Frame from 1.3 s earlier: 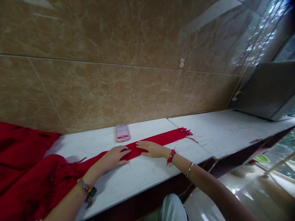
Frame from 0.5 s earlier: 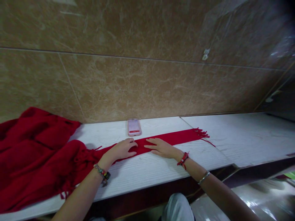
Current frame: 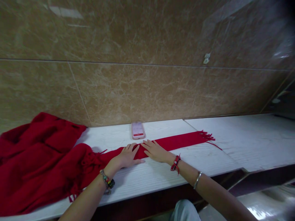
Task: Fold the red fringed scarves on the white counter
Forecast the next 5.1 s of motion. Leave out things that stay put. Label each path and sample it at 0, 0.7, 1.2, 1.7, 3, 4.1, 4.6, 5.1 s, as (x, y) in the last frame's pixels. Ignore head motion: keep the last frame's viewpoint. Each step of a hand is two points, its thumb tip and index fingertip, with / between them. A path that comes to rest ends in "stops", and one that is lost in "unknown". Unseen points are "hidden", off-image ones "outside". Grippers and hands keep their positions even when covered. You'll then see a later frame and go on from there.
red fringed scarf: (142, 151) (142, 151) (142, 151) (142, 151) (146, 149) (157, 145) stops
left hand: (143, 160)/(139, 146) (144, 159)/(141, 147) (140, 156)/(138, 146) (141, 155)/(139, 145) (139, 157)/(143, 156) (162, 141)/(163, 139) (163, 140)/(161, 141) (165, 137)/(165, 135)
right hand: (146, 152)/(142, 144) (145, 153)/(144, 142) (147, 154)/(145, 144) (181, 141)/(177, 136) (155, 155)/(150, 152) (185, 147)/(182, 146) (173, 149)/(170, 148) (173, 147)/(169, 144)

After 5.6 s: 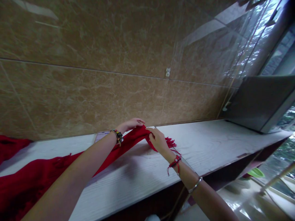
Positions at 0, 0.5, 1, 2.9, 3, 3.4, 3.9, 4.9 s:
red fringed scarf: (127, 142) (140, 154) (139, 153) (98, 162) (104, 160) (111, 159) (113, 159) (117, 159)
left hand: (143, 126)/(145, 124) (160, 136)/(162, 134) (145, 157)/(144, 152) (72, 156)/(77, 150) (96, 157)/(102, 148) (102, 154)/(108, 154) (99, 165)/(107, 167) (108, 168)/(111, 167)
right hand: (151, 134)/(145, 129) (169, 142)/(163, 140) (167, 146)/(164, 146) (171, 148)/(166, 147) (170, 148)/(165, 146) (166, 148)/(162, 148) (166, 149)/(161, 147) (159, 148)/(154, 145)

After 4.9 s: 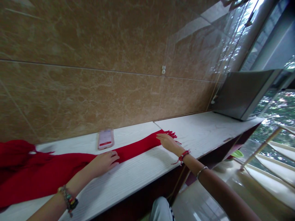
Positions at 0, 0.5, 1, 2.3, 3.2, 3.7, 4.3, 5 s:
red fringed scarf: (124, 153) (122, 153) (124, 154) (121, 154) (108, 159) stops
left hand: (117, 161)/(120, 160) (130, 159)/(134, 151) (127, 159)/(130, 154) (121, 160)/(125, 162) (122, 160)/(123, 152) stops
right hand: (160, 139)/(155, 138) (140, 148)/(138, 143) (139, 153)/(135, 149) (141, 153)/(139, 155) (127, 155)/(124, 148) (158, 142)/(154, 137) (131, 153)/(127, 146) (152, 138)/(150, 133)

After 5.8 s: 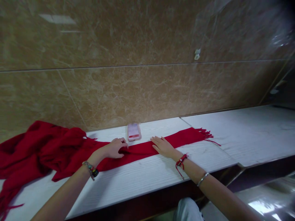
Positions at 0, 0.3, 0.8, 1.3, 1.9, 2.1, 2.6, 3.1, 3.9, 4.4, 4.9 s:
red fringed scarf: (136, 152) (133, 153) (130, 155) (126, 156) (128, 157) (128, 156) (129, 156) (131, 157) (130, 158) (133, 156) (133, 156)
left hand: (124, 155)/(128, 150) (116, 153)/(120, 149) (102, 151)/(107, 151) (89, 152)/(98, 150) (84, 160)/(93, 156) (83, 169)/(92, 166) (110, 165)/(117, 162) (113, 164)/(117, 164) (116, 166)/(116, 166) (136, 159)/(136, 150) (132, 158)/(125, 149)
right hand: (153, 146)/(150, 140) (154, 146)/(150, 140) (154, 146)/(150, 141) (154, 146)/(150, 141) (154, 146)/(150, 141) (154, 147)/(151, 141) (148, 157)/(143, 154) (150, 154)/(146, 154) (151, 157)/(146, 157) (148, 161)/(141, 153) (134, 153)/(132, 143)

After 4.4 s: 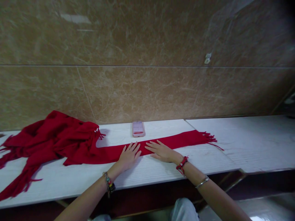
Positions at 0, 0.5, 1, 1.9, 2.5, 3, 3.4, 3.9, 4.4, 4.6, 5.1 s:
red fringed scarf: (141, 148) (141, 148) (141, 148) (141, 148) (141, 148) (148, 145) stops
left hand: (140, 153)/(140, 145) (135, 152)/(129, 143) (135, 152)/(129, 143) (134, 151)/(129, 142) (140, 154)/(142, 149) (138, 151)/(142, 151) (136, 151)/(141, 152) (135, 151)/(141, 152) (133, 155)/(142, 154) (136, 155)/(143, 155) (140, 153)/(143, 151)
right hand: (151, 156)/(145, 148) (139, 147)/(137, 139) (168, 143)/(163, 138) (184, 140)/(180, 135) (168, 149)/(163, 145) (176, 145)/(172, 144) (177, 143)/(177, 144) (183, 141)/(182, 143) (183, 146)/(180, 141) (177, 146)/(172, 143) (174, 146)/(170, 145)

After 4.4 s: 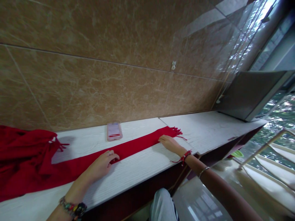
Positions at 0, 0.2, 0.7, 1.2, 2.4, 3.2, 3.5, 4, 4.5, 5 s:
red fringed scarf: (127, 149) (128, 149) (127, 149) (127, 149) (119, 153) (119, 153) (119, 153) (119, 153) (125, 150) (124, 148)
left hand: (108, 163)/(119, 160) (112, 163)/(121, 160) (117, 160)/(120, 156) (113, 158)/(118, 158) (118, 161)/(121, 159) (111, 161)/(110, 151) stops
right hand: (159, 144)/(156, 139) (154, 144)/(149, 142) (151, 145)/(148, 145) (152, 144)/(151, 145) (153, 149)/(146, 146) (140, 150)/(136, 143) (161, 138)/(158, 134) (124, 153)/(121, 146) (135, 139)/(131, 137) (135, 141)/(132, 142)

